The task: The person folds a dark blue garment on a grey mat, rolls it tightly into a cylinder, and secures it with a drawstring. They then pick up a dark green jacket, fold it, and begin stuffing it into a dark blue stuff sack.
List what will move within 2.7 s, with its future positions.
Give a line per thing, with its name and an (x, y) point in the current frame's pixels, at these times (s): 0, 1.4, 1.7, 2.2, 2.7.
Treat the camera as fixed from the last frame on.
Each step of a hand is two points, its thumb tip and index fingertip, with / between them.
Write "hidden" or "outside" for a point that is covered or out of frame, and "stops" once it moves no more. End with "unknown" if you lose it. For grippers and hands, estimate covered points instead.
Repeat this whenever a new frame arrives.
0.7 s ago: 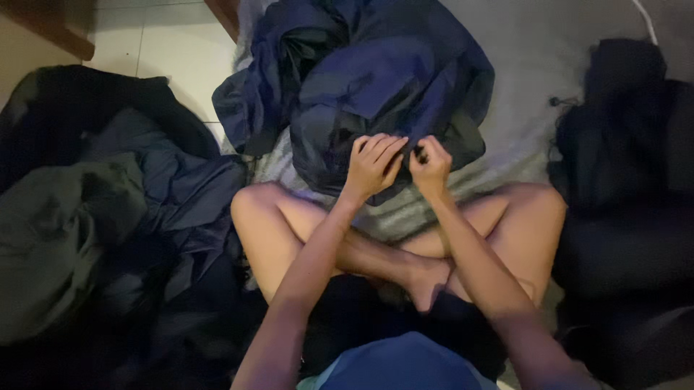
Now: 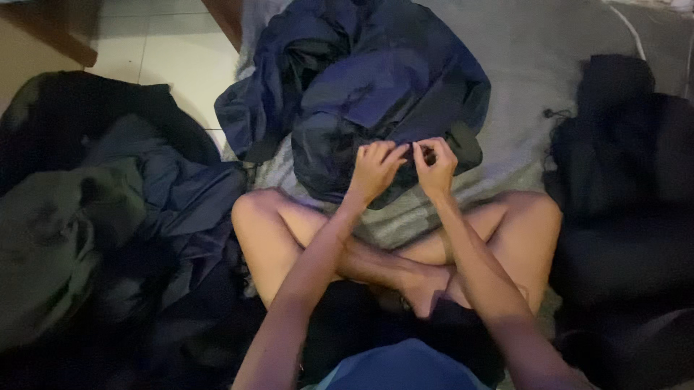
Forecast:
dark blue jacket: (363, 95) (366, 98) (373, 96) (385, 77) (366, 95)
left hand: (411, 160)/(414, 144) (398, 149)/(400, 148) (411, 94)/(416, 98) outside (367, 146)/(368, 141)
right hand: (415, 140)/(417, 144) (414, 145)/(414, 149) (427, 120)/(417, 126) (497, 54)/(504, 42) (416, 155)/(425, 128)

